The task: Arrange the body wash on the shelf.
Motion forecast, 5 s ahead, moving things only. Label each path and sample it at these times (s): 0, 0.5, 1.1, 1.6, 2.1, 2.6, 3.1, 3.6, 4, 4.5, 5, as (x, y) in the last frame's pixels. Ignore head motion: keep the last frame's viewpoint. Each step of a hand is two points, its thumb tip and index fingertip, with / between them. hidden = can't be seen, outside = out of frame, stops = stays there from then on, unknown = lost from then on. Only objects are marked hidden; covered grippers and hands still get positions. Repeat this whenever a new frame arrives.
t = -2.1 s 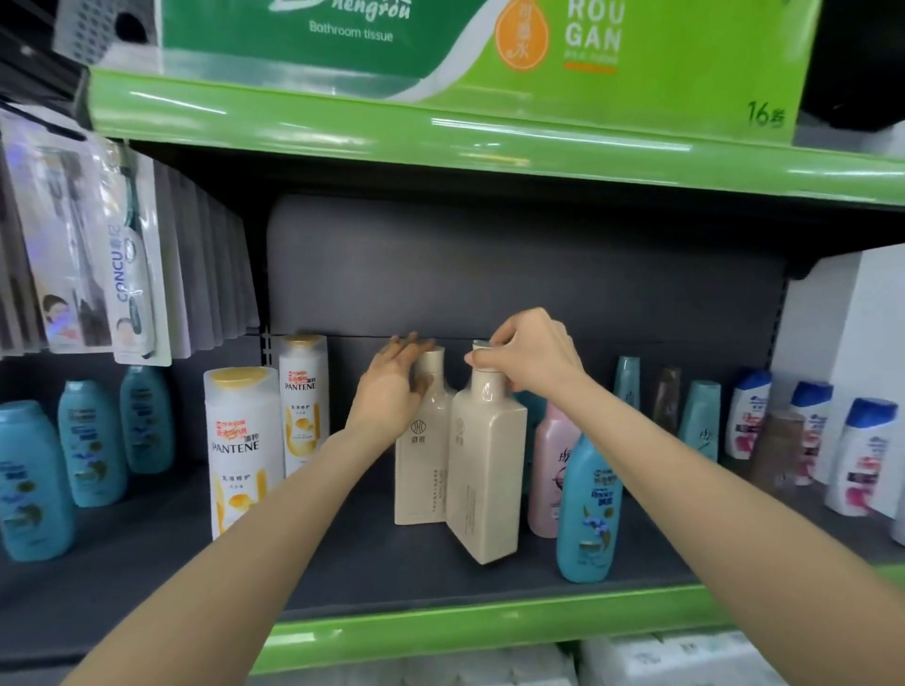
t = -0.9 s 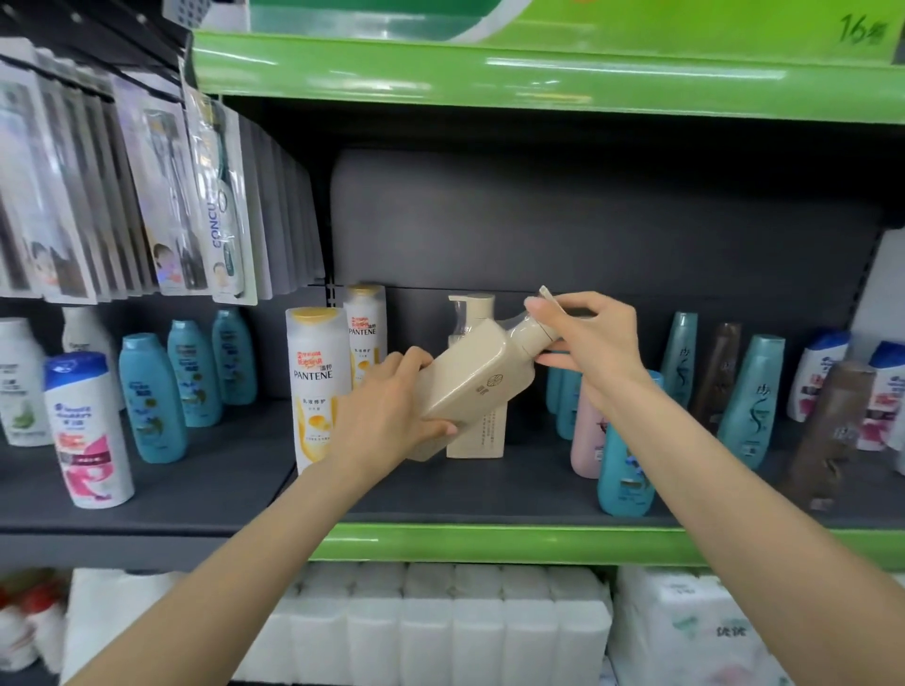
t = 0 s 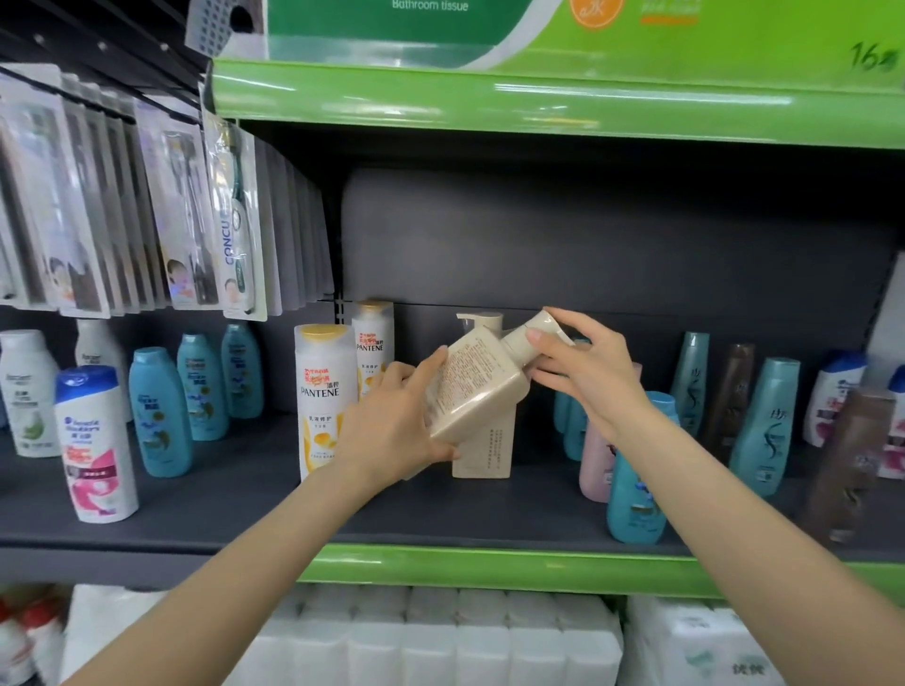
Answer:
beige pump bottle: (474, 385) (472, 385) (471, 380) (488, 410) (511, 424) (532, 420) (530, 412) (533, 405) (542, 394) (519, 384) (515, 378)
beige pump bottle: (484, 436) (484, 436) (484, 436) (484, 436) (484, 436) (484, 436) (476, 400) (473, 395) (475, 392) (482, 394) (490, 394)
left hand: (464, 448)/(443, 337) (449, 444)/(446, 330) (456, 443)/(441, 335) (473, 446)/(484, 378) (532, 400)/(515, 374) (510, 372)/(502, 353) (471, 333)/(474, 305) (465, 330)/(451, 317) (453, 330)/(440, 318) (467, 330)/(459, 320) (489, 316)/(472, 320)
right hand: (529, 334)/(541, 307) (539, 333)/(545, 306) (547, 324)/(543, 299) (540, 313)/(536, 275) (531, 313)/(532, 291) (541, 304)/(535, 287) (535, 311)/(528, 296) (531, 309)/(522, 294) (529, 307)/(522, 291) (503, 313)/(511, 300) (500, 314)/(500, 301)

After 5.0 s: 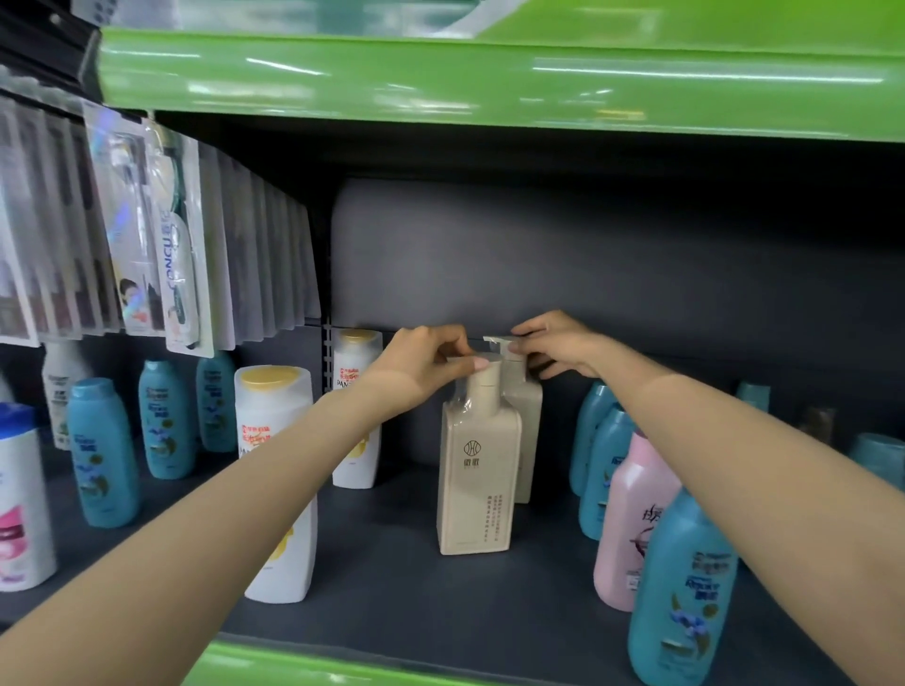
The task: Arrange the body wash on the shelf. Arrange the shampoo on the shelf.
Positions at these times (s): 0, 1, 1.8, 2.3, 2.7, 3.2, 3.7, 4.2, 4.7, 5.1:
beige pump bottle: (525, 424) (509, 388) (482, 381) stops
white Pantene bottle with gold cap: (276, 460) (276, 460) (276, 460) (276, 460) (274, 483) (277, 472) (275, 485) (250, 463) (259, 486) (267, 492)
left hand: (486, 361)/(466, 364) (499, 367)/(483, 354) (424, 364)/(431, 343) (249, 404)/(249, 363) (242, 463)/(261, 413) (206, 541)/(238, 471) (172, 555)/(206, 459) (155, 546)/(165, 448) (167, 581)/(199, 471) (242, 520)/(262, 418)
right hand: (507, 352)/(509, 335) (497, 351)/(490, 327) (498, 318)/(475, 316) (294, 409)/(309, 363) (244, 419)/(277, 386) (299, 418)/(309, 411) (304, 448)/(313, 452) (261, 479)/(305, 428) (242, 466)/(299, 407) (252, 417)/(284, 376)

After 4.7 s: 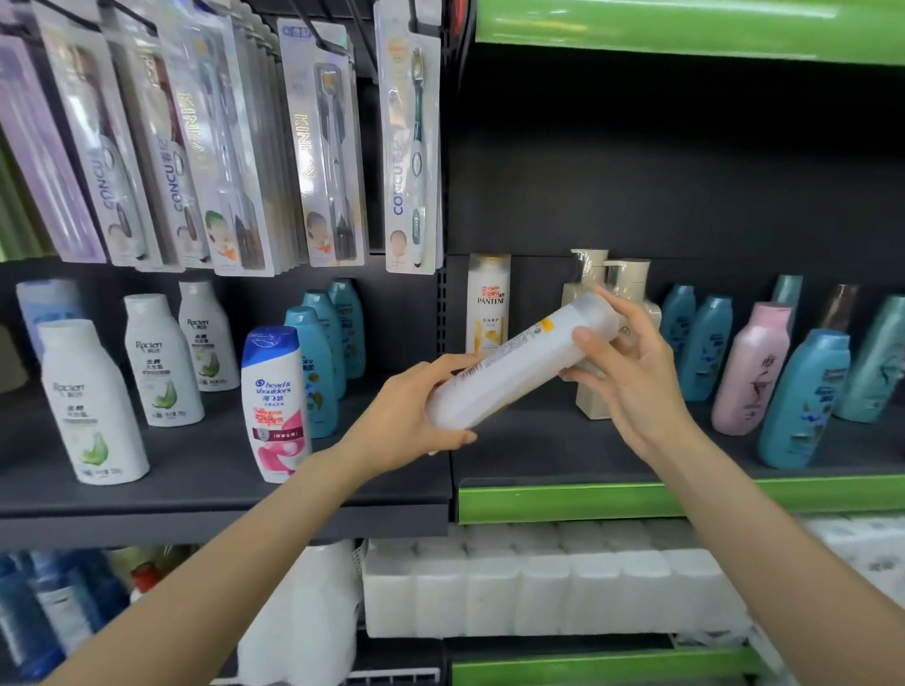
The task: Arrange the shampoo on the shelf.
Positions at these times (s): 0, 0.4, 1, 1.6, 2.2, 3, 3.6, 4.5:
white Pantene bottle with gold cap: (523, 364) (521, 370) (507, 377) (501, 376) (506, 376) (504, 373) (509, 383) (524, 369)
white Pantene bottle with gold cap: (488, 307) (488, 307) (488, 307) (488, 307) (488, 307) (555, 314) (781, 386) hidden
left hand: (474, 437)/(482, 355) (528, 385)/(525, 310) (508, 366)/(497, 295) (505, 348)/(499, 273) (514, 284)/(519, 278) (508, 285)/(513, 275) (541, 288)/(538, 262) (730, 565)/(685, 459)
right hand: (572, 331)/(584, 291) (538, 305)/(555, 272) (512, 326)/(513, 276) (501, 325)/(509, 278) (518, 270)/(520, 253) (511, 287)/(517, 263) (647, 289)/(657, 255) (832, 416)/(843, 425)

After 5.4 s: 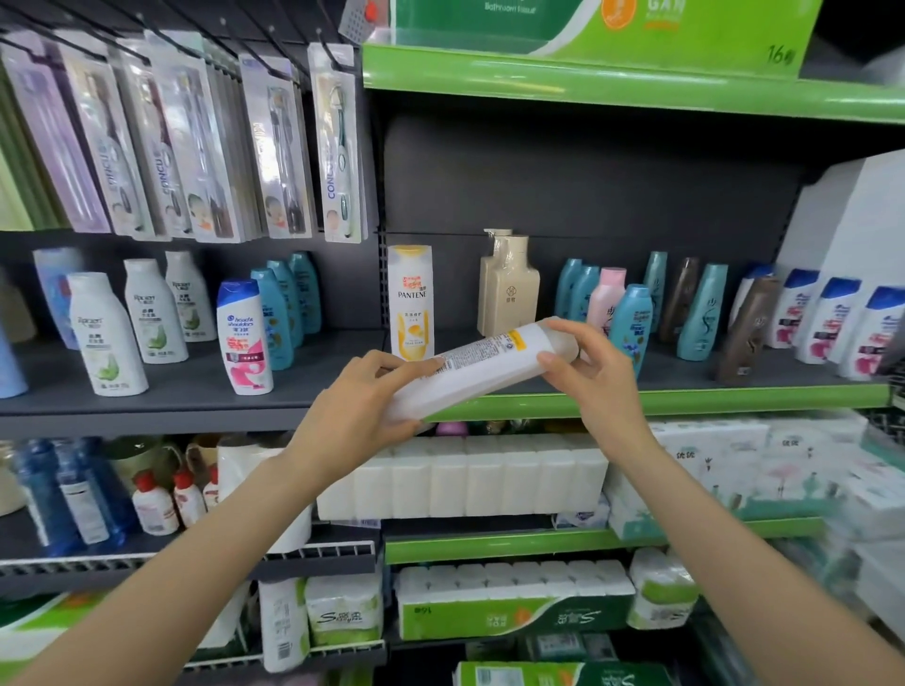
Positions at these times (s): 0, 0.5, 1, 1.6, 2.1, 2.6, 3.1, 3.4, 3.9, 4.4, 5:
white Pantene bottle with gold cap: (481, 371) (484, 365) (497, 359) (482, 307) (448, 289) (424, 251) (427, 259) (434, 285) (422, 275) stops
left hand: (424, 418)/(440, 353) (441, 422)/(449, 362) (510, 370)/(509, 313) (419, 259)/(421, 236) (408, 265)/(411, 248) (408, 265)/(412, 248) (408, 265)/(412, 245) (411, 258)/(410, 234) (307, 292)/(313, 287) (202, 314)/(197, 290) (212, 349)/(219, 315)
right hand: (541, 355)/(543, 327) (548, 337)/(554, 303) (528, 298)/(543, 263) (481, 255)/(491, 222) (435, 247)/(444, 223) (412, 255)/(421, 238) (419, 253)/(426, 228) (422, 237)/(416, 233) (386, 241)/(373, 241) (251, 303)/(256, 271) (234, 295)/(238, 272)

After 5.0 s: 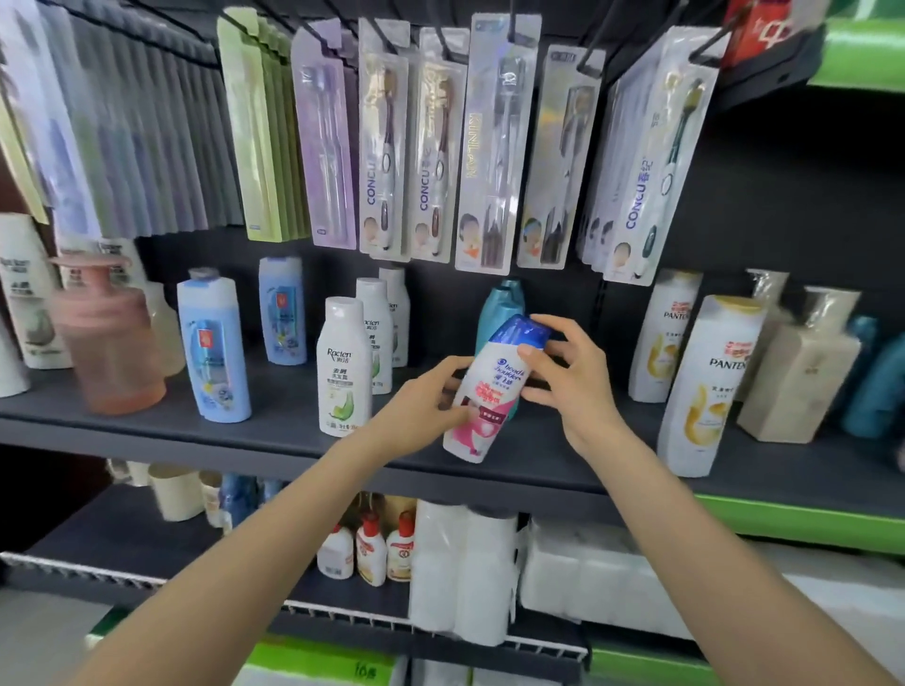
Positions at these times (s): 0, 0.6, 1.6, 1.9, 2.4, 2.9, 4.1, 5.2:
white and pink Head & Shoulders bottle with blue cap: (493, 390) (498, 385) (496, 384) (507, 387) (511, 384) (515, 378) (524, 381) (550, 397)
teal Rejoice shampoo bottle: (498, 325) (498, 325) (498, 325) (498, 325) (498, 325) (498, 325) (498, 325) (566, 375)
left hand: (480, 410)/(484, 365) (460, 426)/(476, 369) (462, 426)/(468, 368) (456, 401)/(475, 380) (512, 378)/(517, 318) (503, 374)/(504, 311) (512, 351)/(520, 318) (510, 364)/(515, 306)
right hand: (520, 347)/(527, 319) (536, 360)/(550, 335) (554, 366)/(560, 328) (559, 357)/(561, 320) (531, 341)/(539, 308) (515, 341)/(522, 313) (540, 346)/(538, 311) (608, 313)/(605, 291)

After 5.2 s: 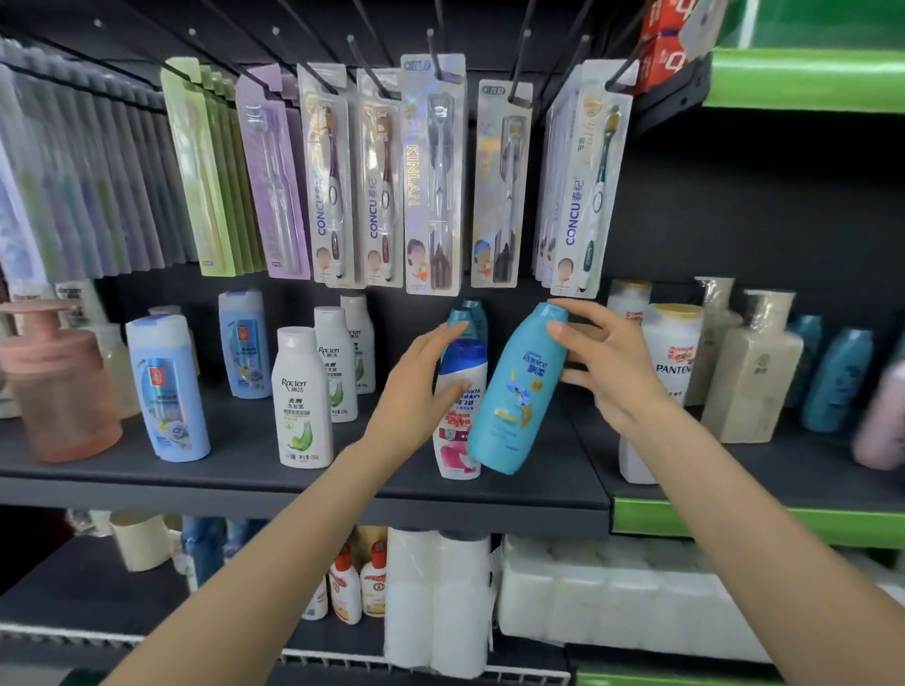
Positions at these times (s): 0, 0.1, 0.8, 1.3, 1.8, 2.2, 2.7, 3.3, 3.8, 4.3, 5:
white and pink Head & Shoulders bottle with blue cap: (458, 410) (455, 440) (455, 440) (455, 440) (455, 440) (455, 440) (455, 440) (461, 391) (471, 366) (489, 354) (482, 351)
teal Rejoice shampoo bottle: (518, 389) (510, 390) (460, 405) (457, 406) (451, 407) (464, 402) (493, 390) (516, 366) (482, 358) (470, 327) (470, 327)
left hand: (463, 382)/(464, 325) (465, 373)/(466, 319) (419, 443)/(432, 378) (442, 463)/(431, 372) (420, 454)/(421, 375) (418, 414)/(444, 403) (436, 409)/(455, 390) (455, 371)/(467, 339) stops
right hand: (549, 326)/(545, 305) (549, 327)/(546, 308) (509, 348)/(516, 341) (516, 362)/(522, 324) (522, 385)/(525, 338) (516, 366)/(525, 318) (525, 343)/(541, 299) (518, 341)/(523, 302) (473, 351)/(468, 323) (479, 324)/(479, 297) (473, 320)/(471, 309)

